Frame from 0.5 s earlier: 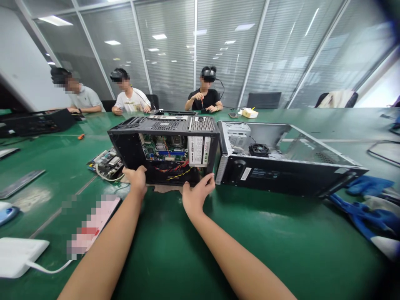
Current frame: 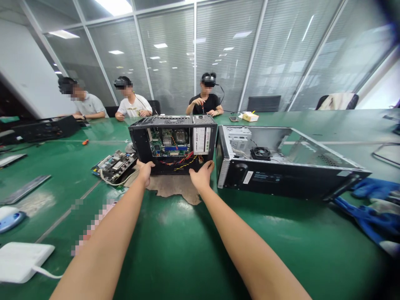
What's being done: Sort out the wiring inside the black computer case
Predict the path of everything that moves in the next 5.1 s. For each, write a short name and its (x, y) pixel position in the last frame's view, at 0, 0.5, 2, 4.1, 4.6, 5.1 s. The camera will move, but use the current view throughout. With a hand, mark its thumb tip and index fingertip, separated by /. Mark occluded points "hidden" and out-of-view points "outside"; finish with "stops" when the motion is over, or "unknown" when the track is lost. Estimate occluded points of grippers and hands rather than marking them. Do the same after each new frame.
open black computer case with bare silver interior: (286, 163) (286, 165) (325, 230) hidden (249, 279) (249, 279)
right hand: (193, 169)/(209, 160) (221, 161)/(224, 156) (254, 236)/(255, 232) unknown

